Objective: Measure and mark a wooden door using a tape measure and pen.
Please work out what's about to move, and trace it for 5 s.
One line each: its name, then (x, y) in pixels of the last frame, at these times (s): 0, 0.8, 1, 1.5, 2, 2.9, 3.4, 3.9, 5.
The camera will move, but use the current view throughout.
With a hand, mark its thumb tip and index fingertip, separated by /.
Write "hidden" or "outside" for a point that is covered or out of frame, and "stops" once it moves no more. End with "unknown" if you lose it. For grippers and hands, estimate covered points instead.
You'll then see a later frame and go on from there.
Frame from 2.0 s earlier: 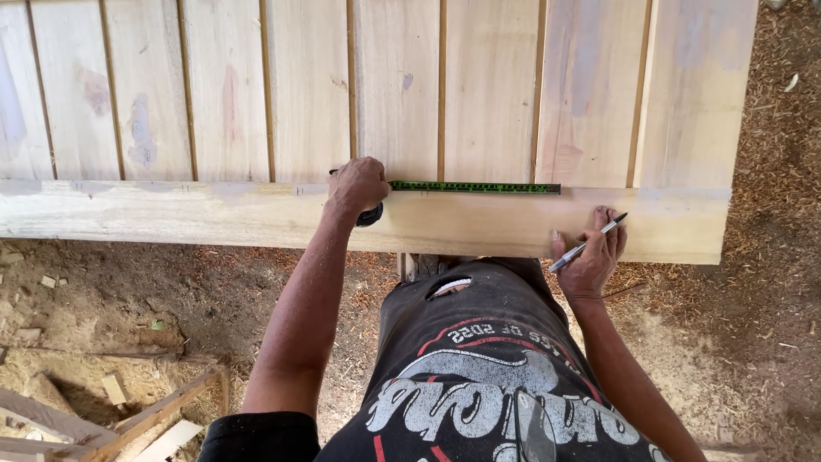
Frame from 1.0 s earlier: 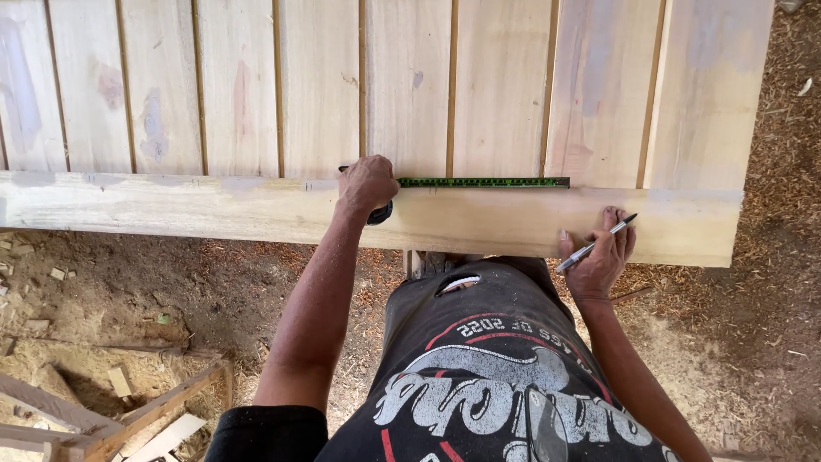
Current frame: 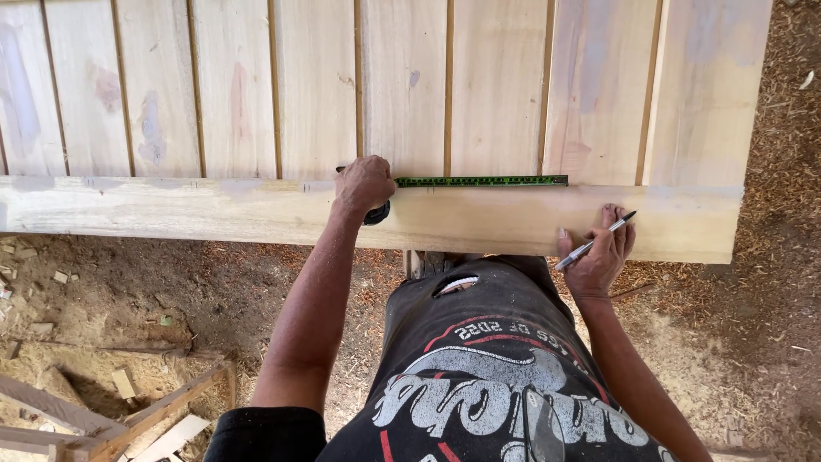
black tape measure with green blade: (377, 213) (377, 212) (376, 212) (377, 212) (377, 212) (375, 213) (375, 213) (378, 202) (533, 223)
white pen with black tip: (597, 240) (597, 240) (596, 239) (596, 239) (596, 240) (596, 241) (595, 241) (625, 248) (698, 277)
left hand: (387, 186)/(388, 183) (388, 185)/(388, 183) (388, 185)/(388, 184) (390, 186)/(388, 184) (389, 185)/(388, 183) (389, 186)/(388, 184) (391, 187)/(387, 185) (400, 177)/(397, 177) (553, 190)/(539, 187)
right hand: (565, 231)/(588, 234) (565, 231)/(588, 234) (566, 231)/(588, 233) (566, 231)/(587, 234) (566, 231)/(588, 234) (564, 231)/(587, 234) (564, 232)/(587, 234) (598, 233)/(622, 226) (699, 253)/(695, 245)

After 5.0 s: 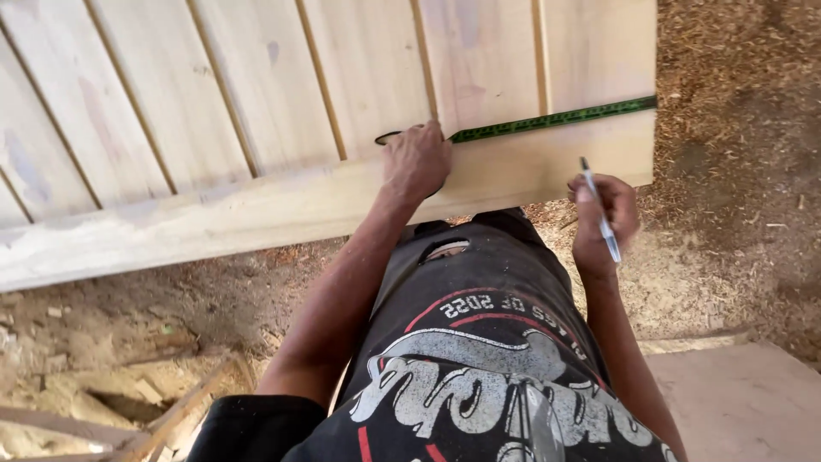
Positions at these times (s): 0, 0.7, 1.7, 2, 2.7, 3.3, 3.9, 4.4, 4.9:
black tape measure with green blade: (436, 184) (442, 183) (430, 187) (390, 192) (319, 207) stops
white pen with black tip: (600, 212) (529, 174) (536, 178) (556, 191) (497, 179) (487, 169) stops
left hand: (447, 144)/(435, 142) (445, 143)/(433, 141) (444, 145)/(429, 145) (406, 153)/(388, 157) (326, 170)/(314, 176) stops
right hand: (597, 186)/(595, 177) (494, 154)/(501, 155) (501, 159)/(507, 158) (518, 168)/(524, 168) (467, 165)/(469, 162) (459, 156)/(458, 154) stops

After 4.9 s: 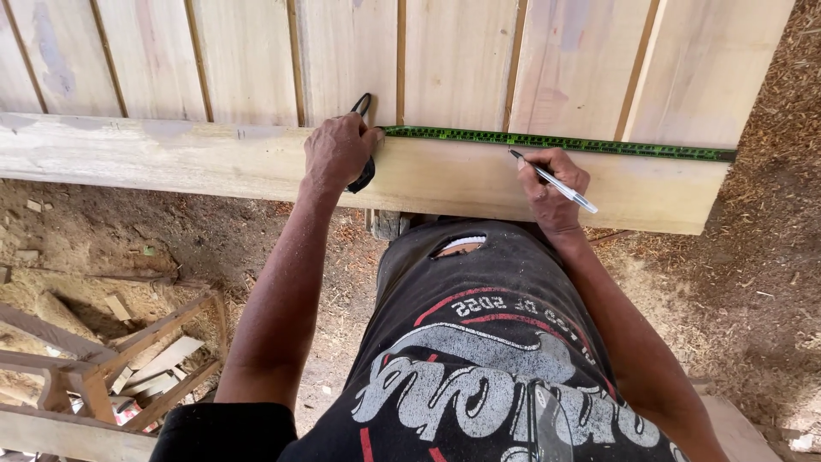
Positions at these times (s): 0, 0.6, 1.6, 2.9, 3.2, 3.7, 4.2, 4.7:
black tape measure with green blade: (363, 175) (361, 174) (359, 185) (407, 278) (332, 239) (199, 173) (209, 171) (211, 173)
white pen with black tip: (554, 182) (552, 181) (637, 250) (673, 281) (577, 227) (551, 213) (572, 155) (568, 149)
left hand: (382, 133)/(365, 140) (380, 132)/(365, 141) (379, 144)/(379, 141) (430, 267)/(431, 259) (345, 227)/(352, 218) (218, 144)/(227, 137) (229, 142)/(234, 135) (227, 143)/(230, 137)
right hand: (529, 161)/(527, 163) (529, 158)/(527, 162) (629, 227)/(609, 241) (698, 260)/(684, 256) (568, 218)/(549, 223) (526, 201)/(517, 204) (540, 143)/(545, 142) (536, 143)/(540, 147)

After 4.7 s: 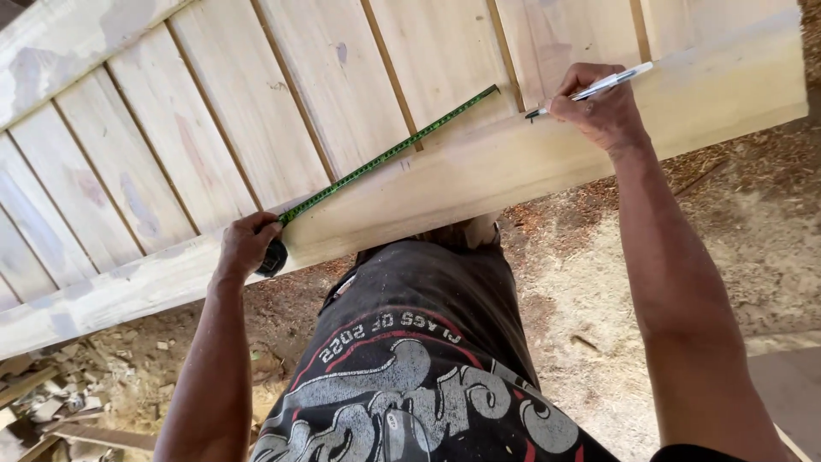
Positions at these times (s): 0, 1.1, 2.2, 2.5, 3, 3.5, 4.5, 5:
black tape measure with green blade: (272, 257) (273, 255) (271, 251) (270, 250) (282, 246) stops
white pen with black tip: (591, 90) (615, 72) (525, 88) (527, 95) (544, 84) (506, 131) (422, 191) (413, 191)
left hand: (277, 225)/(279, 220) (275, 226)/(277, 221) (279, 221)/(282, 215) (284, 217)/(281, 217) (294, 210)/(285, 218) stops
right hand: (554, 101)/(561, 103) (570, 78)/(576, 85) (519, 115)/(524, 107) (518, 114)/(521, 106) (531, 109)/(535, 105) (505, 106)/(489, 133) (393, 189)/(393, 186) (387, 188)/(388, 186)

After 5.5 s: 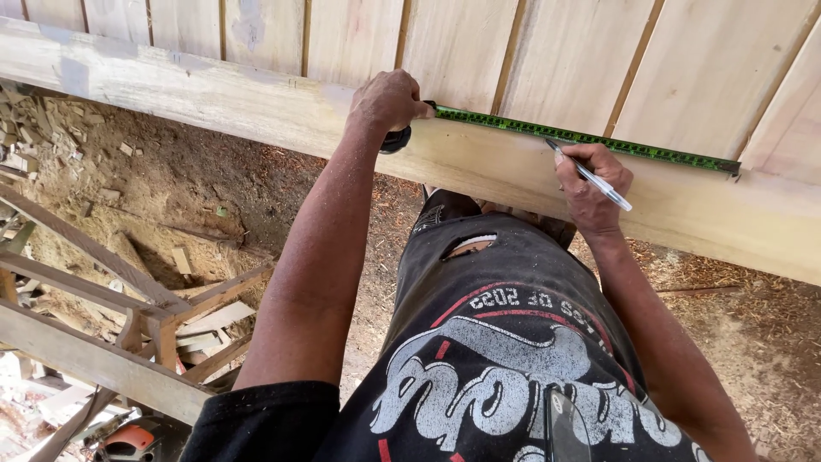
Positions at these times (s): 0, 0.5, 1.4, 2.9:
black tape measure with green blade: (395, 139) (396, 139) (396, 139) (321, 107)
white pen with black tip: (589, 175) (592, 177) (580, 176) (707, 107)
left hand: (433, 116)/(417, 109) (433, 116)/(417, 110) (434, 116)/(417, 109) (353, 72)/(341, 75)
right hand: (564, 156)/(564, 155) (564, 156)/(564, 155) (553, 154)/(552, 154) (675, 137)/(676, 135)

